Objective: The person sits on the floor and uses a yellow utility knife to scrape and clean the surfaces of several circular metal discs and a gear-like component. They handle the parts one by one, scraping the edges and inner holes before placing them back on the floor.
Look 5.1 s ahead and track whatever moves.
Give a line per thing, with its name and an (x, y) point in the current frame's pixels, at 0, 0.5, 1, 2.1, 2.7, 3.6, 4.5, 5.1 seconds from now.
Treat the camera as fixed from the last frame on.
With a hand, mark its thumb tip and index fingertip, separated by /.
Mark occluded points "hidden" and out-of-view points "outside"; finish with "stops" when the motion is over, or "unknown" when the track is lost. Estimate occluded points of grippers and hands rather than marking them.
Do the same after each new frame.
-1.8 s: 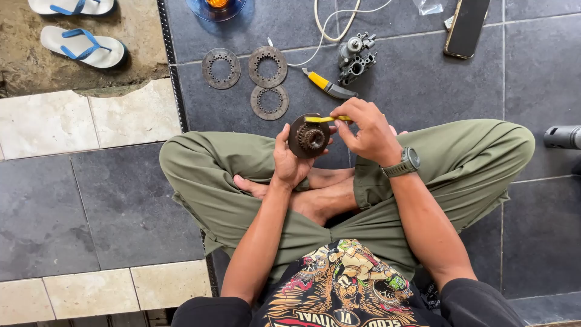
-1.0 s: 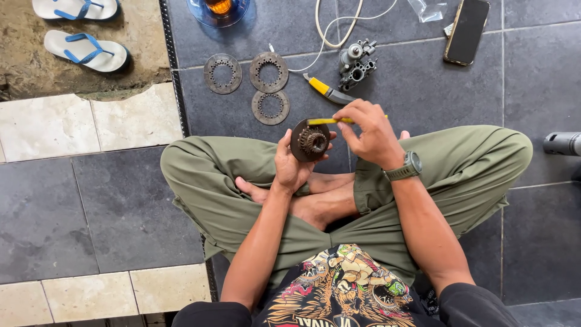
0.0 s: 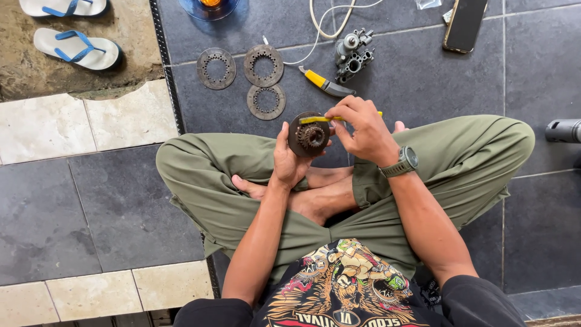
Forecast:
small yellow brush: (339, 117) (350, 112) (354, 111) (339, 128) (345, 112) (337, 115) (322, 121) (317, 123)
rusty gear hub with round flange: (310, 134) (310, 135) (311, 135) (314, 123) (325, 111) (332, 108) stops
toothed metal clutch disc: (263, 66) (263, 66) (263, 66) (263, 66) (266, 66) (291, 112) stops
left hand: (283, 123)/(320, 121) (283, 124)/(322, 122) (285, 123)/(325, 123) (291, 113)/(319, 116) (286, 79)/(254, 50) (300, 129)/(288, 90) (303, 132)/(297, 93) (302, 131)/(293, 95)
right hand: (333, 119)/(327, 119) (342, 115)/(337, 112) (346, 114)/(340, 112) (318, 138)/(323, 115) (324, 118)/(334, 103) (336, 122)/(334, 104) (327, 131)/(320, 113) (319, 137)/(312, 121)

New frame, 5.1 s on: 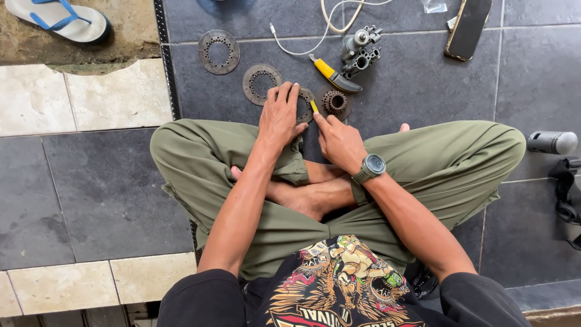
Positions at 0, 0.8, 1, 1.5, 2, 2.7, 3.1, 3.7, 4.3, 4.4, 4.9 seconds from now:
small yellow brush: (320, 117) (314, 111) (315, 120) (311, 110) (313, 119) (314, 115) (318, 115) (317, 112) (316, 107) (316, 111) (313, 106)
left hand: (303, 125)/(297, 86) (298, 126)/(288, 90) (300, 125)/(288, 91) (300, 125)/(287, 90) (301, 125)/(287, 91) (302, 123)/(288, 90) (303, 122)/(291, 85) (296, 126)/(292, 86) (294, 122)/(283, 82) stops
right hand: (321, 131)/(314, 115) (318, 124)/(312, 110) (318, 134)/(313, 119) (315, 124)/(309, 110) (316, 132)/(310, 117) (317, 128)/(312, 113) (322, 127)/(318, 114) (321, 126)/(316, 110) (324, 124)/(315, 103) (325, 127)/(317, 107) (321, 122)/(313, 102)

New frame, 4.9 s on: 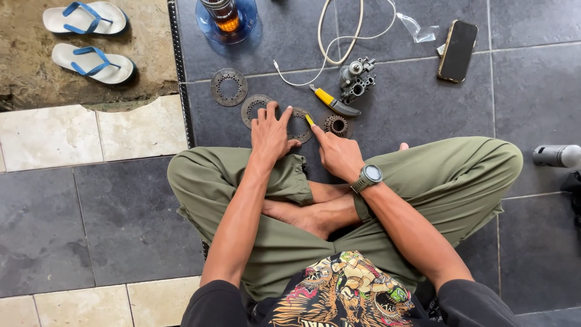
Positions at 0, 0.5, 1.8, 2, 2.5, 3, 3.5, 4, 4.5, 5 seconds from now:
small yellow brush: (316, 129) (317, 137) (317, 140) (316, 142) (319, 138) (319, 139) (316, 144) (319, 137) (317, 142) (317, 144)
right hand: (323, 144)/(315, 126) (323, 150)/(316, 134) (322, 152)/(321, 145) (320, 152)/(319, 147) (324, 147)/(323, 144) (323, 149)/(324, 144) (321, 153)/(321, 149) (325, 145)/(324, 143) (322, 153)/(322, 147) (322, 153)/(322, 148)

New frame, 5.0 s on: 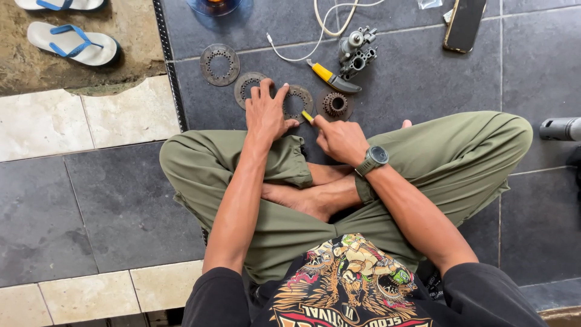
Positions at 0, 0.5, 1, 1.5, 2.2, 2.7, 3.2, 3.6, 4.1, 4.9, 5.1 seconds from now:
right hand: (321, 133)/(321, 128) (323, 127)/(323, 120) (321, 130)/(321, 124) (319, 136)/(320, 130) (325, 127)/(325, 122) (321, 132)/(322, 126) (320, 133)/(321, 128) (321, 129)/(321, 124) (320, 128)/(320, 122) (326, 132)/(316, 112) (324, 132)/(317, 111)

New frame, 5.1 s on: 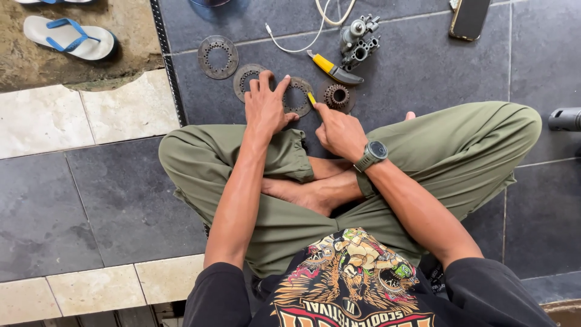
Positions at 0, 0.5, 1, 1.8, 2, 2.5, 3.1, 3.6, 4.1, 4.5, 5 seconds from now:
small yellow brush: (318, 108) (318, 103) (317, 107) (317, 107) (319, 108) (329, 97) (317, 110) stops
right hand: (324, 125)/(317, 104) (326, 120)/(317, 102) (325, 123)/(316, 107) (324, 122)/(315, 107) (325, 122)/(318, 109) (330, 103)/(324, 79) (321, 125)/(318, 114) stops

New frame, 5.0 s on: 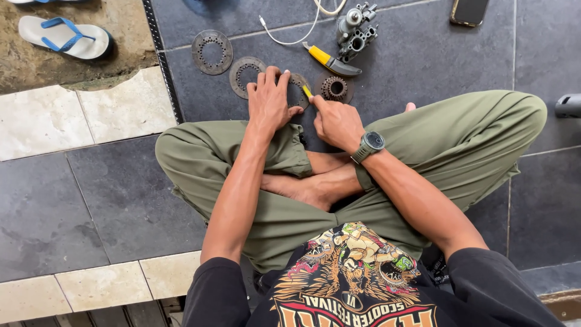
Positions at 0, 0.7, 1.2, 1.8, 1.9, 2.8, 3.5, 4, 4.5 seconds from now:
right hand: (320, 115)/(316, 106) (319, 120)/(317, 111) (320, 104)/(312, 89) (318, 122)/(313, 106) (317, 116)/(311, 100) (318, 116)/(313, 104) (319, 112)/(313, 99) (317, 115)/(313, 101) (322, 108)/(320, 93)

